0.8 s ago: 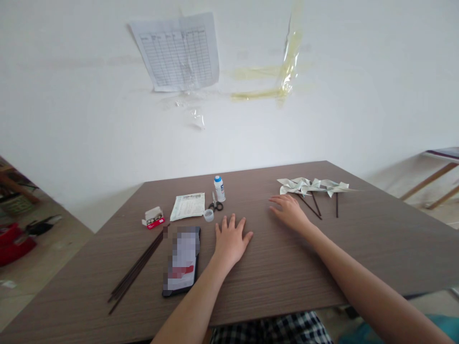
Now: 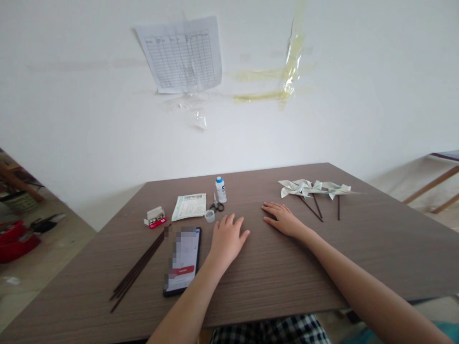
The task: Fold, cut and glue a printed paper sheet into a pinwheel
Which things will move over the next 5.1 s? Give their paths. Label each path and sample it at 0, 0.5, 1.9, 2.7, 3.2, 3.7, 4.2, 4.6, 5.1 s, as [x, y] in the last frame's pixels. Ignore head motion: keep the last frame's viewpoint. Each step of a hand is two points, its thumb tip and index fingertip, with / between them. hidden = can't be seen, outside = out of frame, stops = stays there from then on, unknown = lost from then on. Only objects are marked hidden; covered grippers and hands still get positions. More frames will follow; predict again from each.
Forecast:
printed square paper sheet: [190, 205] [190, 205] [191, 204] [193, 202] [216, 195] [241, 218] [244, 222] [245, 224] [245, 225]
left hand: [244, 229]/[242, 218] [184, 215]/[188, 211] [185, 210]/[189, 214] [184, 198]/[189, 201] [209, 205]/[215, 208] [239, 227]/[243, 233] [244, 233]/[246, 240] [242, 236]/[248, 241] [241, 237]/[247, 241]
right hand: [264, 217]/[259, 208] [264, 218]/[258, 208] [263, 218]/[259, 209] [264, 218]/[258, 209] [263, 218]/[258, 209] [265, 218]/[258, 209] [266, 214]/[258, 213] [263, 217]/[255, 212] [259, 230]/[252, 218]

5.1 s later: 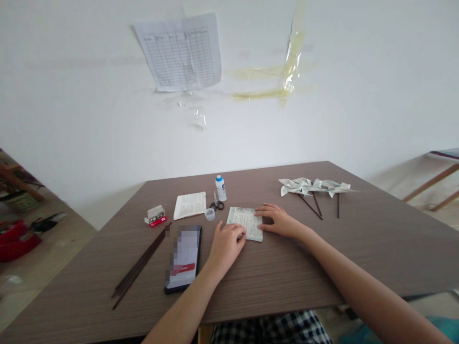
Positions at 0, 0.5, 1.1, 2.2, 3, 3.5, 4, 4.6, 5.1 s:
printed square paper sheet: [245, 224] [248, 226] [251, 228] [251, 229] [253, 228] [253, 226] [252, 226] stops
left hand: [241, 236]/[247, 240] [241, 237]/[246, 228] [238, 234]/[245, 224] [246, 236]/[246, 221] [246, 236]/[243, 221] [240, 233]/[241, 221] [246, 240]/[243, 225] stops
right hand: [258, 228]/[252, 217] [258, 231]/[257, 223] [255, 230]/[247, 219] [251, 232]/[243, 218] [256, 230]/[253, 211] [264, 227]/[253, 215] [270, 228]/[256, 224] [267, 231]/[257, 222] [264, 232]/[255, 225]

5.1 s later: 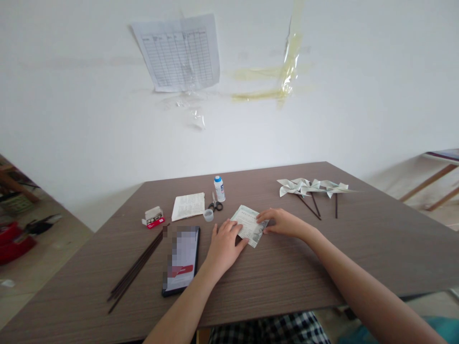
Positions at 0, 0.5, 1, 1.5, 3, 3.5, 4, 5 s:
left hand: [243, 238]/[245, 229] [238, 229]/[241, 224] [231, 229]/[239, 217] [229, 229]/[242, 218] [231, 230]/[236, 219] [233, 228]/[236, 232] [233, 228]/[239, 225] [236, 230]/[239, 226]
right hand: [263, 233]/[254, 226] [265, 230]/[256, 227] [262, 220]/[259, 221] [261, 221]/[255, 216] [267, 222]/[262, 224] [264, 218]/[260, 221] [263, 217]/[257, 213] [258, 219]/[256, 219]

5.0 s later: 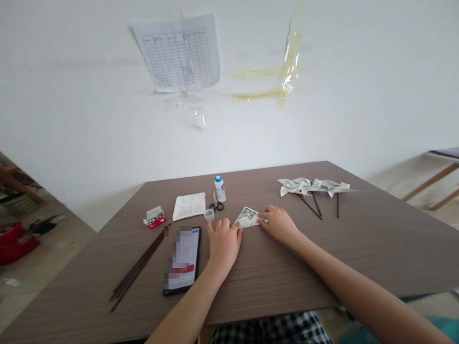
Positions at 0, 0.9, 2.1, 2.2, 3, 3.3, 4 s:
left hand: [237, 230]/[239, 225] [237, 230]/[240, 225] [239, 224]/[239, 226] [241, 222]/[240, 224] [241, 222]/[243, 219] [241, 222]/[243, 218] [245, 223]/[243, 219]

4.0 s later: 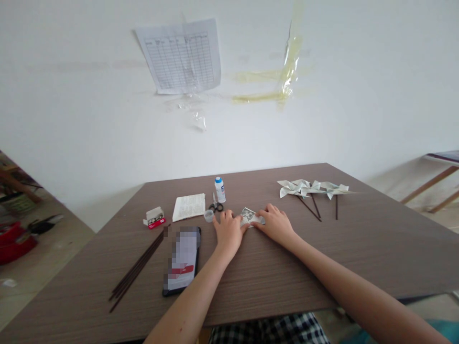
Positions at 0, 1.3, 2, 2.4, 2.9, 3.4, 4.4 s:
left hand: [245, 224]/[243, 220] [228, 229]/[237, 223] [224, 231]/[237, 223] [221, 228]/[234, 218] [239, 226]/[241, 217] stops
right hand: [253, 221]/[256, 216] [255, 222]/[255, 216] [255, 222]/[255, 216] [255, 222]/[255, 216] [255, 222]/[255, 215] [262, 220]/[258, 213] [278, 221]/[263, 210]

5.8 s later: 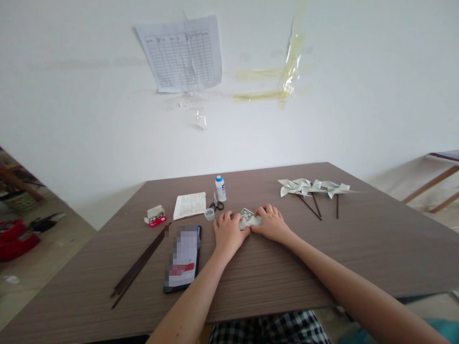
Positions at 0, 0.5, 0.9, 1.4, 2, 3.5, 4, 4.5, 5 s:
left hand: [245, 228]/[243, 221] [238, 230]/[241, 222] [230, 232]/[237, 225] [223, 233]/[236, 224] [235, 229]/[237, 227] [231, 231]/[236, 225] [225, 232]/[235, 225] [223, 232]/[235, 224] [230, 230]/[236, 225]
right hand: [252, 227]/[253, 216] [258, 226]/[252, 215] [266, 225]/[256, 217] [272, 225]/[257, 218] [257, 225]/[257, 217] [262, 225]/[257, 216] [269, 225]/[258, 217] [272, 223]/[259, 217] [260, 224]/[256, 216]

